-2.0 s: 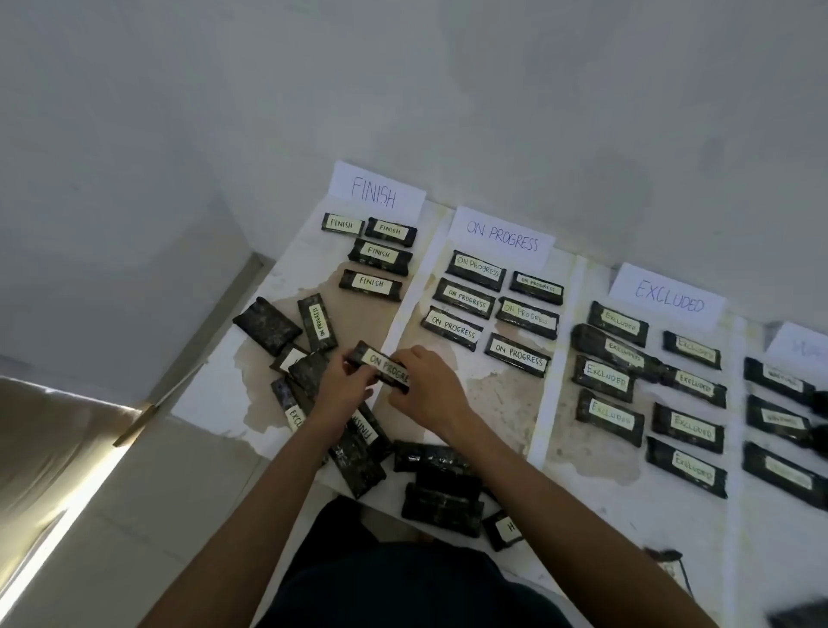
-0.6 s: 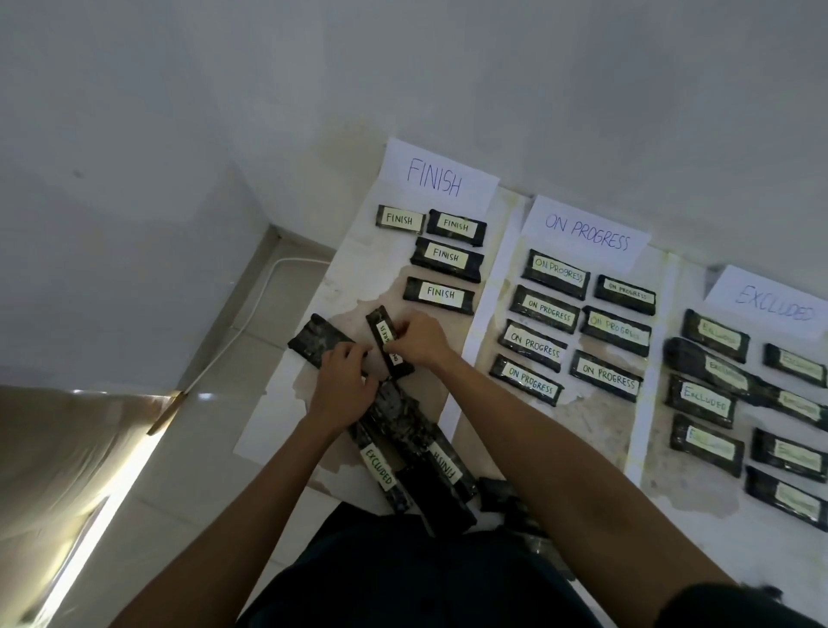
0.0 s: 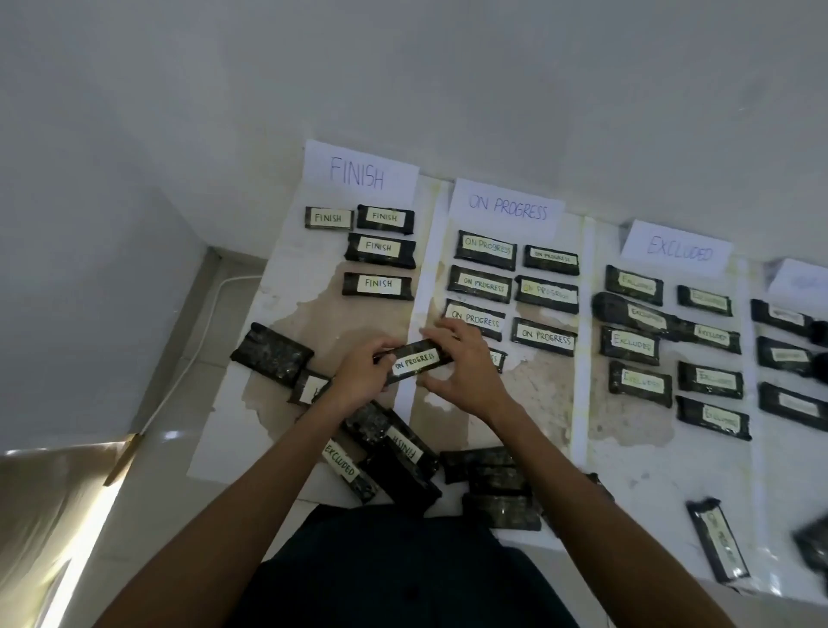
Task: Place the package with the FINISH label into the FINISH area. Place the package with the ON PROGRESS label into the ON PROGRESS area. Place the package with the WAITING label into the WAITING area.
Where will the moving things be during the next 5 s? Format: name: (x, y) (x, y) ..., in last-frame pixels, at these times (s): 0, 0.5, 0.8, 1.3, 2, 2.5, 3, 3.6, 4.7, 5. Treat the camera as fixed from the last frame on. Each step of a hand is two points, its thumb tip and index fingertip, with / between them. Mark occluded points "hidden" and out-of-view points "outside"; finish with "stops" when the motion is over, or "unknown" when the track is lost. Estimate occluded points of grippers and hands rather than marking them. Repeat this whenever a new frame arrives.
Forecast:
black package labeled ON PROGRESS: (415, 360) (534, 368) (538, 374) stops
black package labeled WAITING: (475, 461) (475, 461) (475, 461) (481, 455) (494, 418) (507, 411) (521, 400) (618, 430) (790, 442) (799, 444)
left hand: (391, 350)/(401, 341) (503, 357)/(505, 335) (491, 378)/(499, 361) (470, 469)/(479, 446) (483, 439)/(483, 400) (508, 417)/(498, 369) (526, 401)/(534, 378) (612, 418)/(612, 385) (790, 473)/(797, 453) (779, 504)/(785, 485)
right hand: (416, 379)/(423, 329) (547, 387)/(540, 358) (550, 387)/(543, 359) (512, 469)/(502, 445) (516, 452)/(525, 423) (524, 440)/(525, 416) (548, 425)/(575, 366) (648, 454)/(644, 419) (826, 466)/(818, 436) outside/(826, 492)

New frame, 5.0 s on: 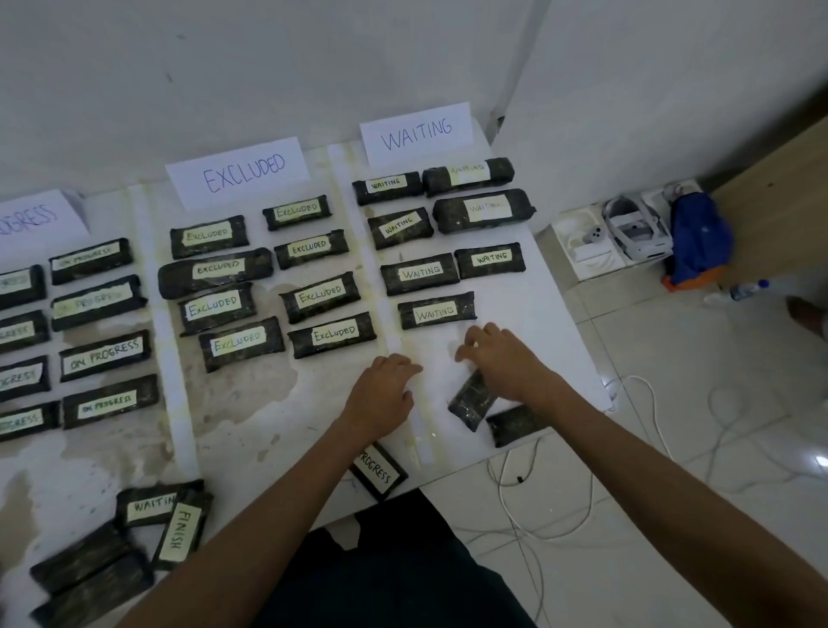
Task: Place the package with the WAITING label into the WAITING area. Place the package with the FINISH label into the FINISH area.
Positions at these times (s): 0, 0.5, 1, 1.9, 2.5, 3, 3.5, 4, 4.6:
black package labeled WAITING: (475, 398) (473, 349) (447, 355) (513, 290) stops
black package labeled FINISH: (517, 423) (517, 423) (517, 423) (517, 423) (518, 421) (515, 388) (458, 400) (355, 406) (103, 414)
left hand: (406, 391)/(418, 365) (429, 378)/(431, 348) (423, 367)/(422, 346) (466, 337)/(469, 319) (465, 385)/(474, 371) (474, 394)/(480, 379) (441, 382)/(437, 366) (336, 399)/(335, 391) (62, 452)/(46, 408)
right hand: (486, 370)/(459, 348) (471, 371)/(461, 338) (450, 364)/(446, 334) (532, 300)/(514, 271) (522, 437)/(505, 389) (513, 395)/(508, 378) (466, 404)/(462, 378) (361, 436)/(359, 379) (121, 440)/(109, 390)

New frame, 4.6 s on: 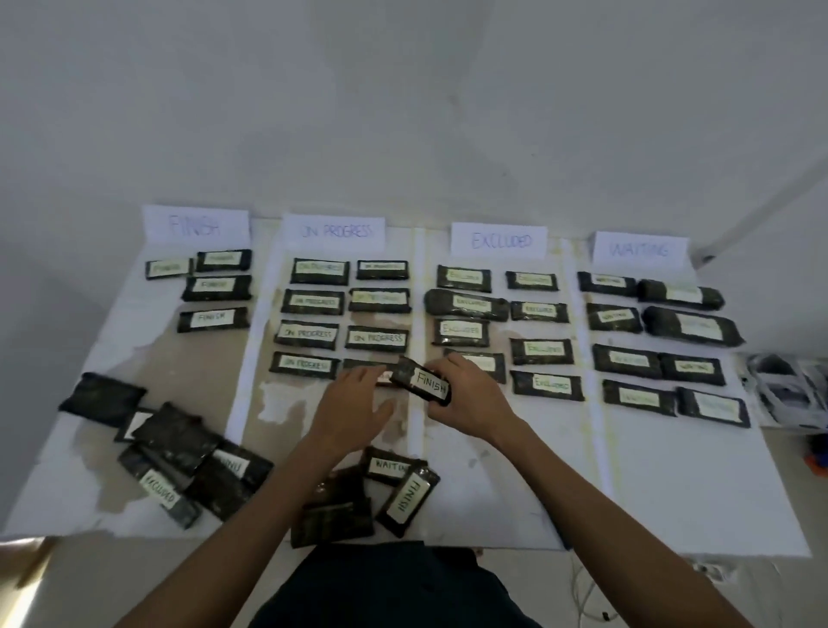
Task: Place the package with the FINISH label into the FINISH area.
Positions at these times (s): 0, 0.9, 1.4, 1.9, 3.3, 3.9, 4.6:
black package labeled FINISH: (424, 381) (209, 354) (203, 351) (212, 351) stops
wide black package labeled FINISH: (102, 399) (102, 399) (120, 395) (125, 363) (153, 294) stops
wide black package labeled FINISH: (175, 436) (175, 436) (175, 436) (175, 436) (175, 436) (172, 399) (126, 375)
left hand: (393, 397)/(383, 363) (131, 414)/(152, 381) (94, 431)/(117, 385) (95, 360)/(107, 347) (116, 359)/(120, 330) (117, 420)/(130, 390) (130, 408)/(129, 372)
right hand: (430, 404)/(426, 365) (215, 360)/(207, 339) (210, 369)/(201, 344) (128, 359)/(133, 334) (127, 357)/(125, 331) (170, 402)/(175, 384) (115, 391)/(116, 377)

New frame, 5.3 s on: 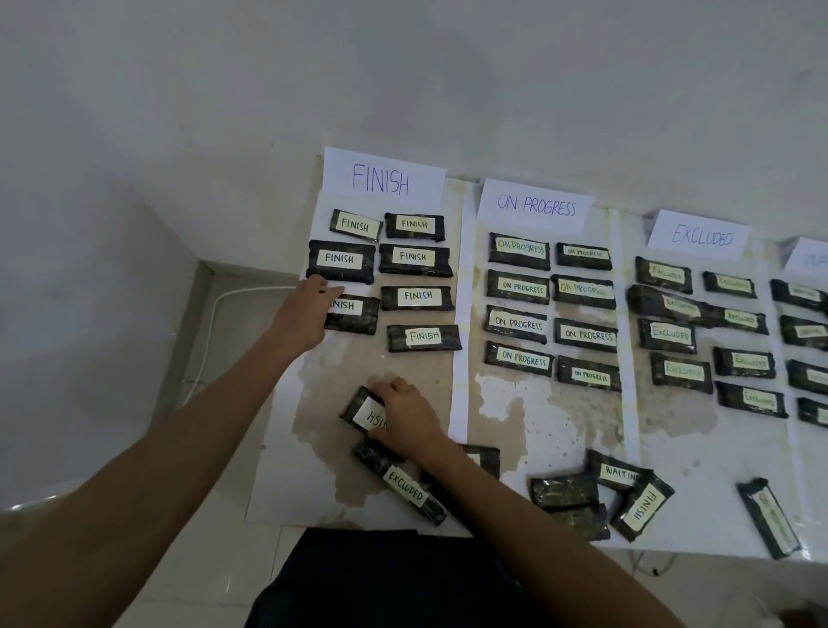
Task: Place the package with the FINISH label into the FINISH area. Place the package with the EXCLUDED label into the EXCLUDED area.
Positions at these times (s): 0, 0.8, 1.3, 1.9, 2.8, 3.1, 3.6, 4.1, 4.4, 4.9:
wide black package labeled FINISH: (373, 414) (346, 370) (332, 355) stops
slim black package labeled EXCLUDED: (401, 482) (401, 482) (384, 460) (503, 426) (736, 430) (748, 429) stops
black package labeled FINISH: (642, 506) (642, 506) (642, 506) (642, 506) (642, 506) (642, 506) (661, 505) (618, 449) (502, 406) (416, 384)
left hand: (320, 325)/(335, 285) (339, 397)/(339, 347) (324, 385)/(327, 334) (440, 409)/(446, 376) (658, 448)/(664, 424) (664, 464)/(665, 440) (664, 504)/(661, 477) (612, 433)/(597, 420) (478, 426)/(452, 405) (440, 461)/(411, 440)
right hand: (371, 432)/(374, 379) (370, 384)/(392, 366) (380, 476)/(386, 444) (498, 443)/(498, 414) (750, 442)/(731, 420) (754, 440)/(734, 418) (696, 481)/(691, 450) (618, 475)/(617, 431) (514, 428)/(506, 385) (436, 396)/(424, 369)

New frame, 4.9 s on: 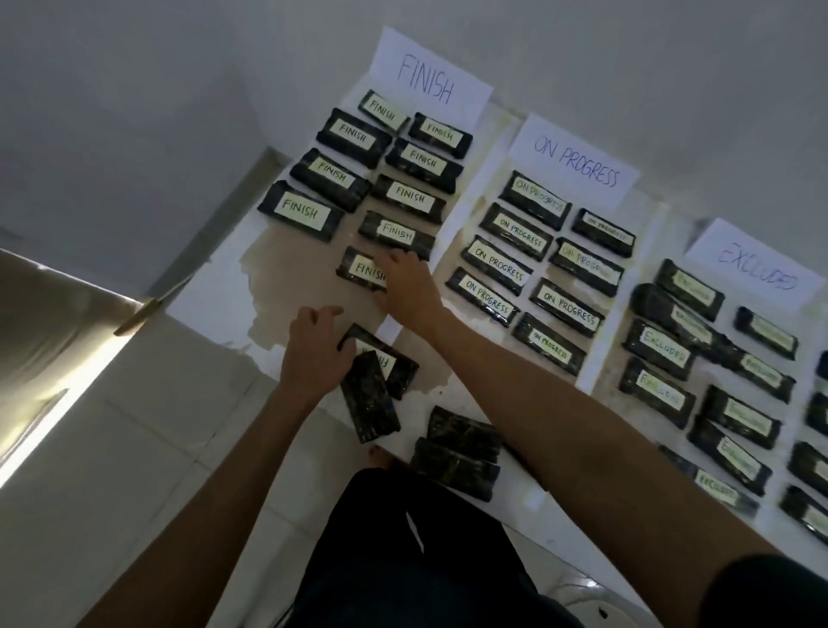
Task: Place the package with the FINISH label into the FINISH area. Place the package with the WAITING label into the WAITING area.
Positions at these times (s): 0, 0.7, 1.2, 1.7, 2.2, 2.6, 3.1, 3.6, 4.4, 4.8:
wide black package labeled FINISH: (378, 360) (391, 350) (402, 340) (307, 292) (286, 252) stops
wide black package labeled WAITING: (370, 396) (378, 387) (377, 399) (377, 399) (375, 399) (375, 396) (417, 371) (442, 395) (637, 480) (766, 560)
left hand: (351, 340)/(337, 314) (391, 413)/(361, 364) (396, 343)/(383, 302) (294, 298)/(277, 284) (267, 256)/(248, 229) (278, 266)/(256, 239) (385, 391)/(392, 362) (413, 379)/(425, 358) (630, 481)/(637, 435) (747, 550)/(767, 519)
right hand: (381, 289)/(382, 261) (406, 379)/(415, 364) (427, 327)/(424, 307) (369, 318)/(372, 290) (359, 408)/(348, 367) (374, 441)/(351, 376) (442, 371)/(439, 364) (463, 414)/(481, 345) (652, 534)/(660, 481) (782, 605)/(798, 555)

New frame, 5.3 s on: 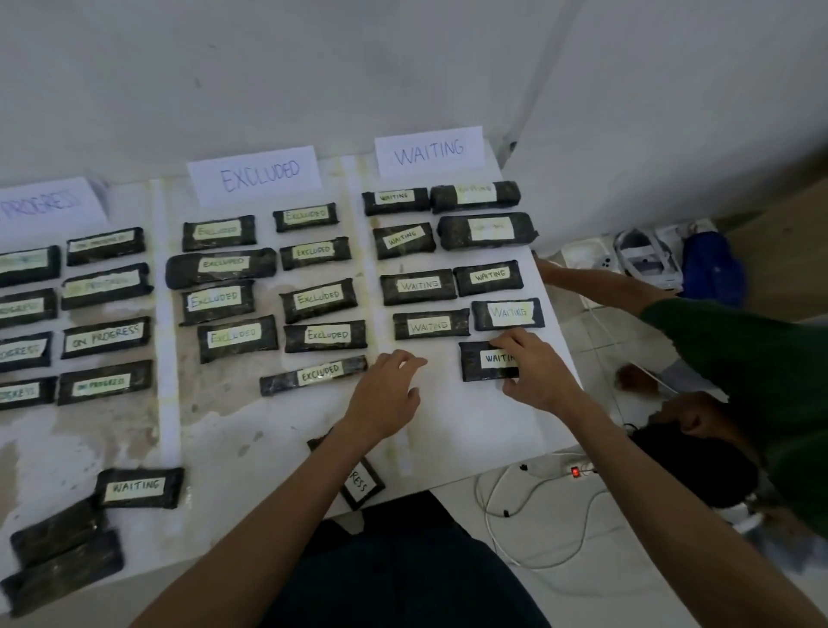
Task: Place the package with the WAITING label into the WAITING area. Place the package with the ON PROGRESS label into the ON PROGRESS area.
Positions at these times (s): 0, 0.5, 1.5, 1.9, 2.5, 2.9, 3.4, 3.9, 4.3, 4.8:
wide black package labeled WAITING: (493, 360) (510, 357) stops
wide black package labeled ON PROGRESS: (353, 475) (353, 475) (311, 454) (257, 443) (113, 436) (87, 431) (94, 428) stops
black package labeled WAITING: (138, 488) (138, 488) (138, 488) (138, 488) (138, 488) (138, 488) (141, 486) (275, 429) (404, 371) (425, 358)
left hand: (413, 385)/(422, 355) (383, 399)/(393, 374) (255, 472)/(260, 431) (215, 453)/(215, 412) (77, 467)/(65, 423) (43, 475)/(38, 429) (71, 541)/(81, 490) (191, 469)/(209, 423) (326, 422)/(341, 385) (359, 397)/(368, 363)
right hand: (505, 388)/(495, 347) (468, 406)/(459, 368) (324, 482)/(310, 427) (266, 468)/(252, 404) (128, 459)/(105, 406) (106, 455)/(88, 419) (159, 507)/(145, 468) (294, 451)/(276, 406) (427, 388)/(407, 356) (442, 380)/(423, 345)

